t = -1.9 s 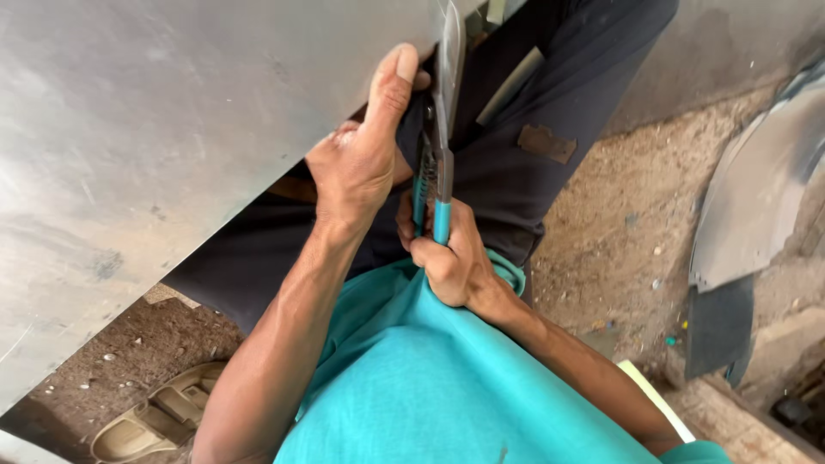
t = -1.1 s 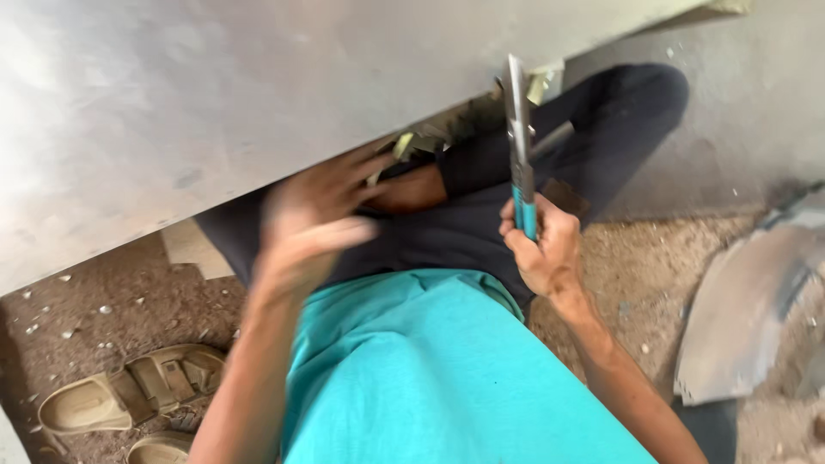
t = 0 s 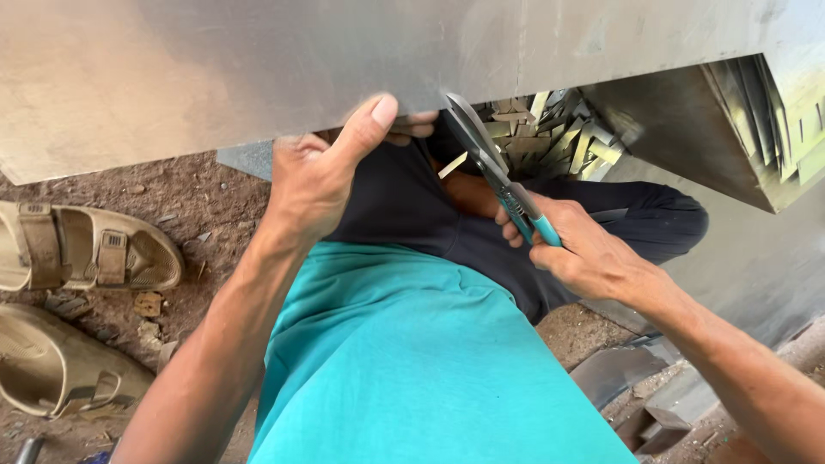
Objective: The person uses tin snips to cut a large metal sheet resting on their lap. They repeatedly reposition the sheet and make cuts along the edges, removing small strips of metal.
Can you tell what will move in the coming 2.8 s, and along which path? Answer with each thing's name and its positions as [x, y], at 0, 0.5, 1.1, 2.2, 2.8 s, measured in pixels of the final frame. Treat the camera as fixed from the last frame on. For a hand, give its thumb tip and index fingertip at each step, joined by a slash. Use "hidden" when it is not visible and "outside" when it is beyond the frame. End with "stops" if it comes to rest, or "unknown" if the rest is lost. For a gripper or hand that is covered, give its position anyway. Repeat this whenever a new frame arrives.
large metal sheet: [309, 62] [260, 63] [313, 67] [359, 14] [498, 80]
tin snips with teal handles: [500, 178] [497, 168] [491, 198] [496, 291] [496, 291]
small brown notched metal gauge: [591, 266] [591, 266] [591, 266] [591, 266] [607, 240]
left hand: [386, 112]/[410, 107] [373, 112]/[388, 108] [465, 160]/[461, 137] [164, 52]/[35, 21] [500, 196]/[491, 194]
right hand: [545, 260]/[511, 227] [562, 232]/[553, 223] [461, 272]/[459, 255] [470, 145]/[466, 128] [593, 251]/[614, 244]

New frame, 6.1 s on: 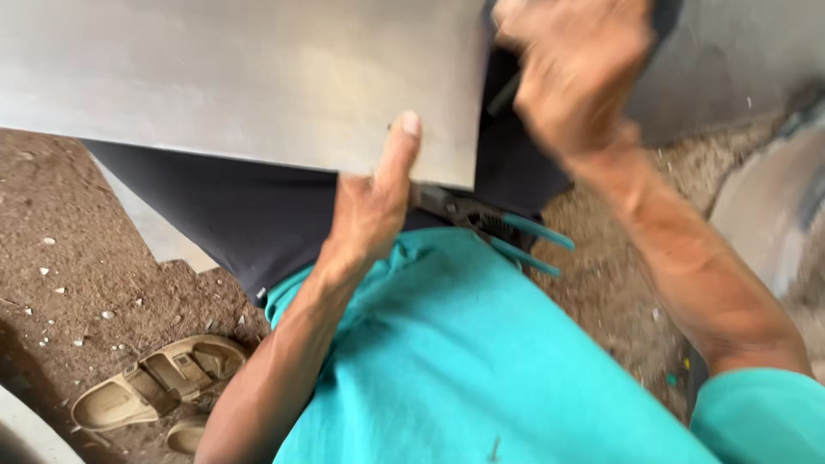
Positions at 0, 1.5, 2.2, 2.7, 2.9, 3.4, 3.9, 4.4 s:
large metal sheet: [245, 77] [391, 49] [423, 20] [257, 37] [259, 45] [271, 44] [252, 68] [237, 67]
tin snips with teal handles: [480, 219] [501, 197] [501, 218] [405, 178] [408, 174] [399, 170] [383, 171] [442, 180]
left hand: [406, 126]/[412, 157] [509, 117]/[504, 109] [379, 126]/[376, 93] [262, 194]/[266, 188] [269, 194]/[275, 190] [282, 191]/[289, 194] [303, 207]/[311, 207] [230, 193]/[204, 187]

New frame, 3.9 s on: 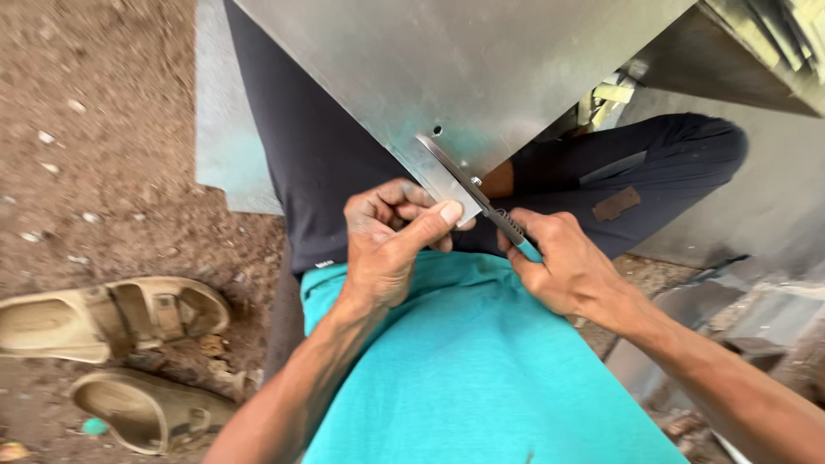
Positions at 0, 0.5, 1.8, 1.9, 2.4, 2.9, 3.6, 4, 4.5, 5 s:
large metal sheet: [470, 71] [464, 65] [401, 45] [352, 82] [534, 93] [531, 100] [527, 97] [464, 108] [464, 108] [639, 6]
tin snips with teal handles: [485, 201] [514, 228] [454, 141] [461, 156] [572, 244] [550, 234] [581, 215] [534, 203] [536, 194] [520, 278]
left hand: [452, 212]/[448, 213] [373, 165]/[359, 150] [290, 133]/[296, 157] [291, 129]/[299, 143] [610, 184]/[593, 168] [572, 185]/[559, 171] [575, 180]/[567, 168] [474, 180]/[469, 154] [444, 154]/[440, 142] [559, 206]/[560, 204]
right hand: [516, 253]/[507, 242] [540, 268]/[535, 264] [529, 179]/[523, 168] [543, 205]/[518, 194] [532, 316]/[517, 271] [513, 298]/[508, 250] [537, 254]/[525, 255] [559, 260]/[538, 241] [568, 247]/[559, 242] [531, 283]/[534, 265]

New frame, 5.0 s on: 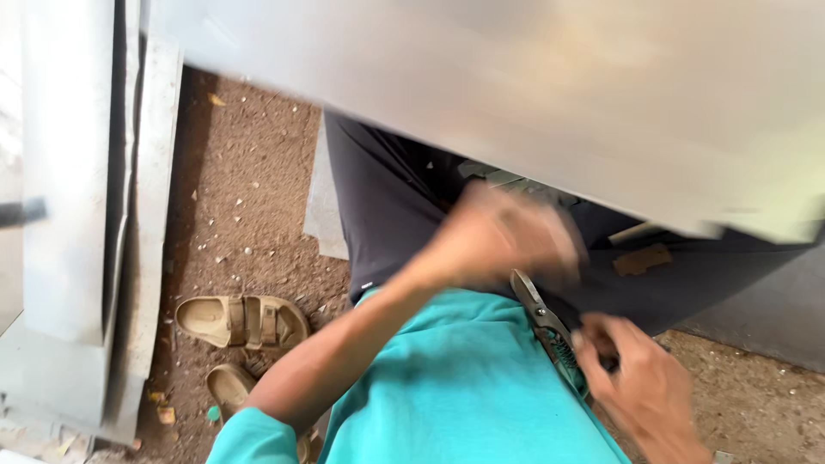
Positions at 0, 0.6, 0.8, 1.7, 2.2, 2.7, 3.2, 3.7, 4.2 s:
large metal sheet: [554, 84] [783, 56] outside [544, 103] stops
tin snips with teal handles: [552, 333] [570, 345] stops
small brown notched metal gauge: [642, 259] [642, 259] [642, 259] [642, 259] [665, 278] [732, 285] [742, 277] [751, 271] hidden
left hand: [530, 236]/[540, 239] outside outside/[627, 7] [491, 196]/[486, 224] [587, 194]/[681, 182] [591, 215]/[674, 187] [573, 254]/[677, 190] [572, 231]/[666, 191] [560, 240]/[664, 189]
right hand: [572, 344]/[586, 331] [627, 260]/[615, 278] [808, 356]/[782, 365] [737, 259]/[722, 263] [672, 279]/[688, 267] [690, 253]/[705, 248] [783, 237]/[774, 242] [735, 277]/[751, 268] [669, 236]/[689, 228]

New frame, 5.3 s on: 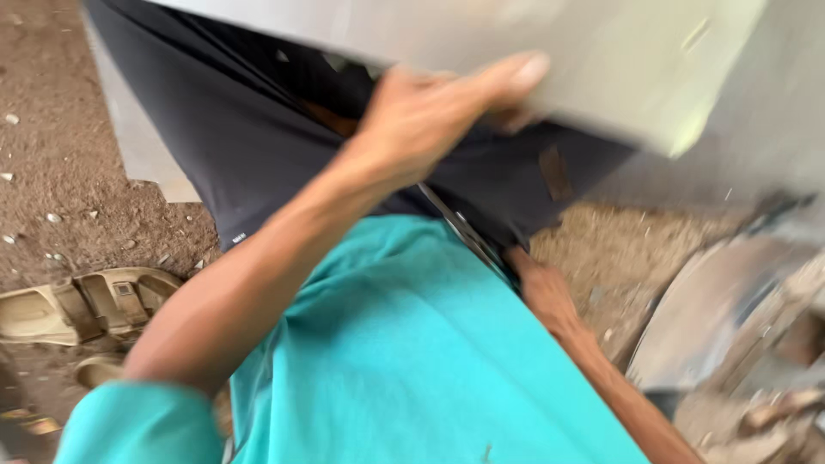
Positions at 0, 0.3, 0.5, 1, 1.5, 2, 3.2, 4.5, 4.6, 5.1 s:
large metal sheet: [528, 45] [260, 80] [258, 93] [258, 88] [293, 15] [414, 31] [393, 18] outside outside outside
tin snips with teal handles: [470, 236] [501, 216] [453, 180] [427, 151] [509, 153] [505, 178] [542, 107] [560, 222] [565, 197] [520, 153]
left hand: [492, 93]/[483, 108] [151, 99]/[159, 94] [308, 171]/[299, 138] [333, 178]/[336, 148] [379, 110]/[383, 106] [489, 102]/[493, 108] [480, 128]/[482, 125] [501, 107]/[496, 95] [499, 67]/[502, 65] [540, 86]/[542, 80]
right hand: [506, 278]/[507, 259] [533, 262]/[524, 250] [531, 247]/[489, 202] [531, 214]/[501, 189] [505, 259]/[475, 212] [467, 273]/[453, 224] [480, 195]/[470, 178] [502, 268]/[493, 254] [498, 263]/[489, 236] [449, 230]/[441, 196]

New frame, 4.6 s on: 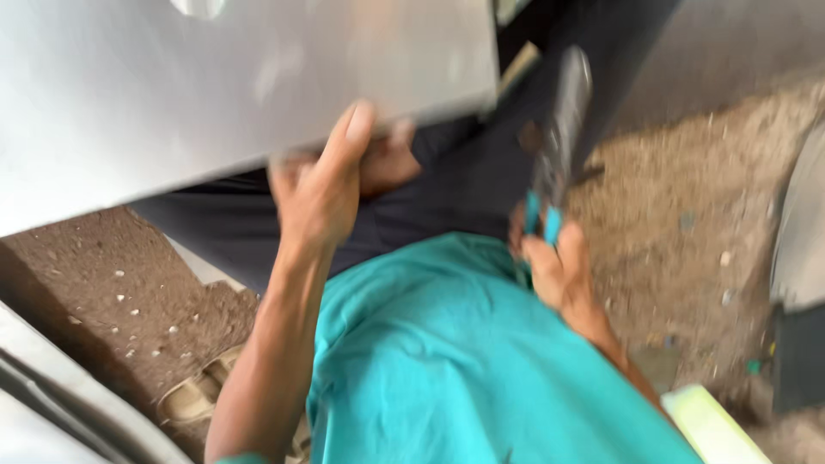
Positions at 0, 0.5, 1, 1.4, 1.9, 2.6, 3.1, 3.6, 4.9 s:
large metal sheet: [232, 80] [271, 43] [280, 50] [215, 183] [246, 159] [216, 176] [221, 187] [173, 191] [251, 106]
tin snips with teal handles: [554, 161] [483, 142] [491, 144] [523, 186] [438, 165] [425, 170] [409, 193] [463, 201] [504, 171]
small narrow metal strip: hidden hidden hidden hidden [287, 220] [288, 227] [293, 225] [277, 238] [447, 92]
left hand: [386, 99]/[396, 91] [471, 68]/[476, 56] [480, 57]/[484, 54] [239, 210]/[244, 200] [307, 225]/[275, 193] [278, 252]/[275, 202] [307, 237]/[295, 202] [288, 256]/[271, 216] [432, 121]/[416, 132]
right hand: [523, 244]/[507, 219] [451, 238]/[435, 205] [463, 246]/[445, 222] [571, 237]/[542, 212] [507, 206]/[481, 186] [491, 197]/[489, 182] [469, 224]/[468, 203] [510, 227]/[508, 220] [516, 260]/[509, 249]

